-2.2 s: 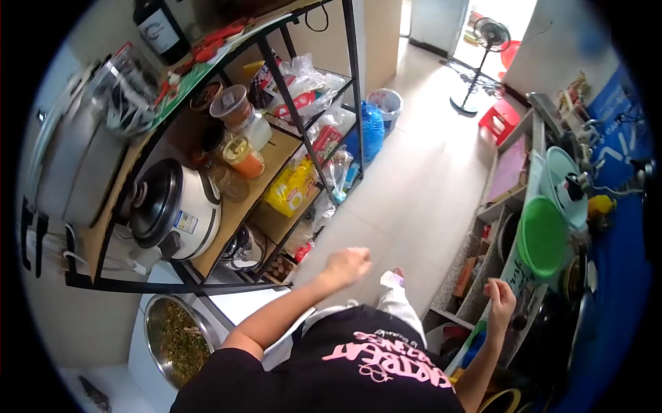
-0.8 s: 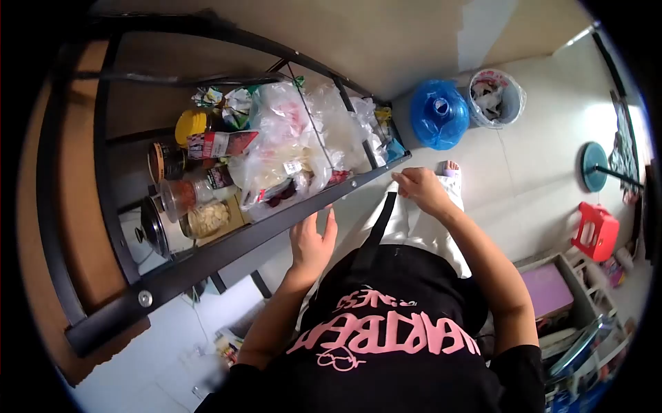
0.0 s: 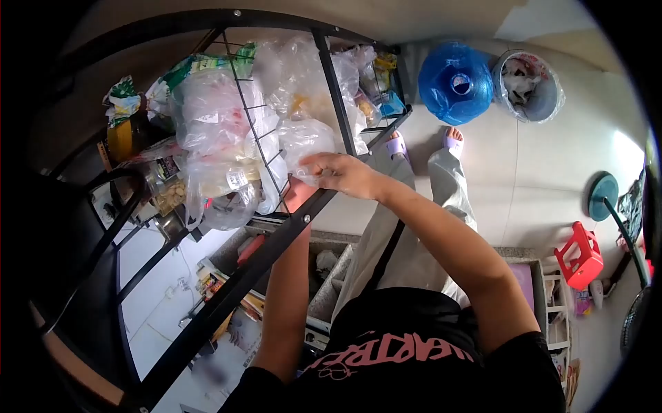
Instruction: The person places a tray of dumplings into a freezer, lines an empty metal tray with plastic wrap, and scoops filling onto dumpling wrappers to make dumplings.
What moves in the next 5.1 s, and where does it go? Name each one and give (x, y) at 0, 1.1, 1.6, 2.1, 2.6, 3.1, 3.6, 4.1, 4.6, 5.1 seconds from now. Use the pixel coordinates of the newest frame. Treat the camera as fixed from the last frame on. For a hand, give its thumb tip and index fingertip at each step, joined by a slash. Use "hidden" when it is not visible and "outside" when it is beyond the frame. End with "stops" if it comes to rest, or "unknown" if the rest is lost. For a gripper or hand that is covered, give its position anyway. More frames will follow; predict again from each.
large clear plastic bag: (336, 77) (360, 81) (371, 77) (421, 85) (467, 174) (434, 302) (518, 368) (545, 388) (527, 395) (546, 389)
left hand: (291, 178)/(301, 158) (270, 174)/(274, 164) (291, 180)/(281, 171) (315, 138)/(300, 123) (310, 102)/(295, 89) (381, 278)/(400, 257) (515, 360)/(530, 352) (561, 382)/(561, 380) (564, 384)/(563, 379) (576, 387)/(573, 380)
right hand: (322, 185)/(307, 169) (387, 79)/(381, 80) (423, 69)/(415, 65) (495, 88)/(487, 79) (531, 184)/(531, 172) (505, 321)/(508, 315) (476, 412)/(478, 404) outside outside outside

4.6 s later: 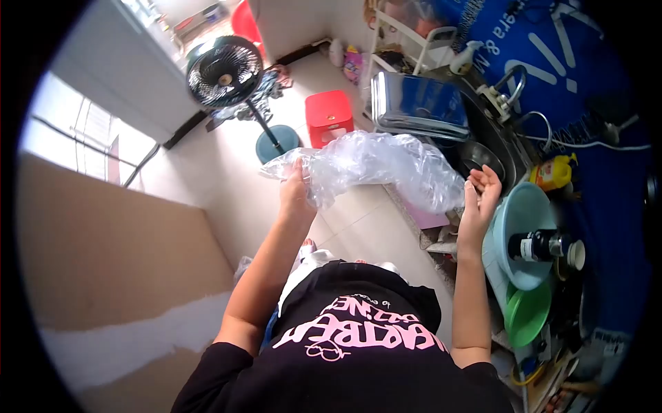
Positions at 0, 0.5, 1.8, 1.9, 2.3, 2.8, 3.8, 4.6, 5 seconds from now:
large clear plastic bag: (372, 165) (337, 160) (342, 195) (347, 203) (326, 183) (366, 200) (407, 196) (361, 192) (367, 182)
left hand: (301, 159)/(308, 156) (291, 113)/(303, 118) (335, 136)/(343, 136) (339, 150)/(346, 141) (311, 107)/(307, 107) (338, 175)/(344, 140) (361, 190)/(363, 170) (323, 115)/(332, 124) (306, 94)/(308, 109)
right hand: (470, 183)/(483, 167) (446, 151)/(439, 152) (381, 153)/(371, 172) (378, 156)/(369, 173) (369, 178)/(379, 187) (416, 181)/(423, 186) (470, 157)/(472, 161) (411, 206)/(412, 197) (496, 209)/(487, 218)

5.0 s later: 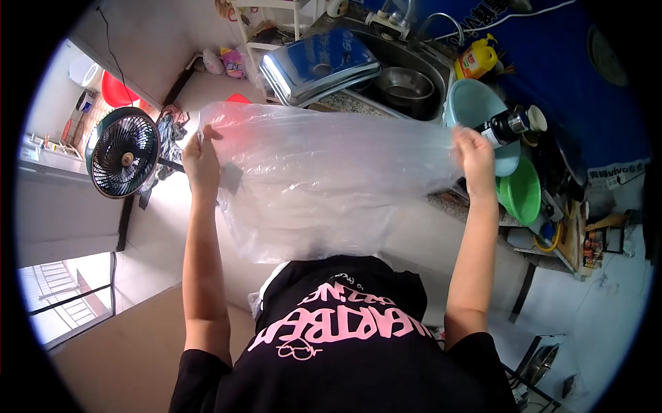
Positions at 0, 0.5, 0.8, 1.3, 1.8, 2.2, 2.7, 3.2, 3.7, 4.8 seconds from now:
large clear plastic bag: (321, 176) (303, 159) (299, 179) (302, 183) (325, 188) (381, 192) (366, 159) (350, 196) (390, 213) (365, 205)
left hand: (208, 127)/(219, 139) (207, 138)/(217, 149) (203, 148)/(215, 160) (195, 152)/(207, 164) (237, 173)/(238, 182) (282, 228)/(289, 188) (282, 178)/(282, 172) (213, 153)/(228, 158) (237, 155)/(240, 148) (329, 163)/(302, 117)
right hand: (456, 129)/(451, 141) (383, 156)/(400, 142) (372, 165)/(366, 170) (382, 152)/(386, 158) (382, 201)/(371, 189) (442, 166)/(428, 163) (442, 156)/(430, 149) (471, 172)/(458, 175) (474, 188)/(506, 168) (377, 159)/(382, 163)

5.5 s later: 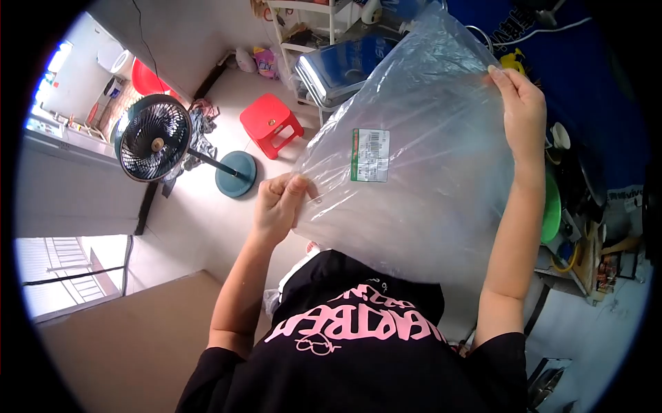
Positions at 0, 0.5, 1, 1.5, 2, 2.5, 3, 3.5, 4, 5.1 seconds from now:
large clear plastic bag: (414, 165) (406, 175) (401, 166) (356, 184) (289, 148) (293, 174) (279, 184) (282, 175) (313, 148) (308, 146)
rectangular steel tray: (346, 68) (346, 68) (346, 68) (346, 68) (346, 68) (346, 68) (346, 68) (346, 68) (347, 70) (334, 36)
left hand: (301, 172)/(313, 196) (280, 195)/(312, 231) (293, 181)/(291, 186) (279, 163)/(296, 150) (200, 171)/(223, 145) (213, 169)/(220, 167) (213, 196)/(210, 183) (261, 155)/(262, 155) (321, 116)/(325, 118) (322, 111)/(327, 113)
right hand: (493, 71)/(487, 82) (502, 57)/(493, 66) (486, 47)/(482, 46) (298, 217)/(297, 204) (352, 117)/(374, 90) (387, 157)/(398, 160) (375, 206)/(375, 208) (333, 113)/(335, 109) (330, 109)/(331, 108) (332, 26)/(334, 28)

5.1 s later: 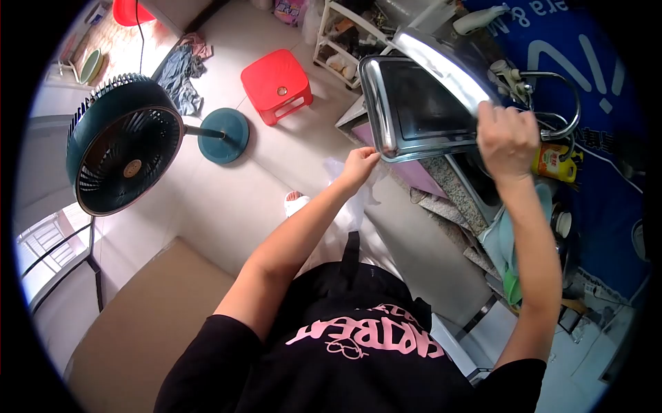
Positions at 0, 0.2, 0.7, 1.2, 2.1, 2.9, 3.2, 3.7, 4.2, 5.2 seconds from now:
large clear plastic bag: (352, 196) (344, 190) (339, 184) (300, 251) (376, 327) (320, 287) (309, 266) (338, 240) (343, 225) (360, 167)
rectangular steel tray: (447, 70) (490, 51) (542, 145) (517, 223) (494, 337) (285, 189) (263, 190) (292, 156) (362, 131) (417, 97)
rectangular steel tray: (416, 109) (416, 109) (416, 109) (416, 109) (416, 109) (416, 109) (429, 113) (503, 121) (589, 177) (533, 296)
left hand: (380, 155)/(385, 157) (379, 154)/(382, 156) (326, 188)/(330, 167) (254, 223)/(283, 217) (328, 306)/(342, 305) (222, 261)/(227, 258) (214, 260)/(220, 257) (240, 234)/(244, 231) (289, 186)/(295, 182) (364, 131)/(367, 136)
right hand: (489, 110)/(490, 117) (552, 85)/(551, 92) (627, 249)/(624, 256) (567, 318)/(563, 327) (519, 383)/(515, 393) (426, 173)/(430, 181) (386, 158)/(389, 156) (546, 131)/(548, 137) (637, 258)/(640, 251) (557, 364)/(560, 362)

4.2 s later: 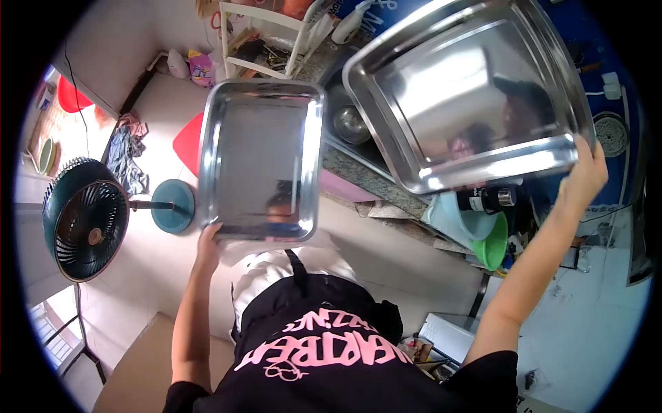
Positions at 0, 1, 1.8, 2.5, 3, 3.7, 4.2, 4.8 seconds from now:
large clear plastic bag: (274, 248) (275, 192) (260, 186) (236, 225) (228, 226) stops
rectangular steel tray: (262, 160) (306, 114) (313, 113) stops
rectangular steel tray: (471, 95) (474, 239) (477, 247) (541, 116) (549, 126) (549, 144) (547, 144) (544, 148)
left hand: (217, 225)/(223, 222) (267, 161)/(272, 164) (257, 145)/(267, 166) (206, 198)/(219, 207) (194, 201)/(207, 208) (201, 203)/(212, 210) stops
right hand: (579, 135)/(580, 128) (553, 295)/(556, 292) (546, 307)/(546, 304) unknown

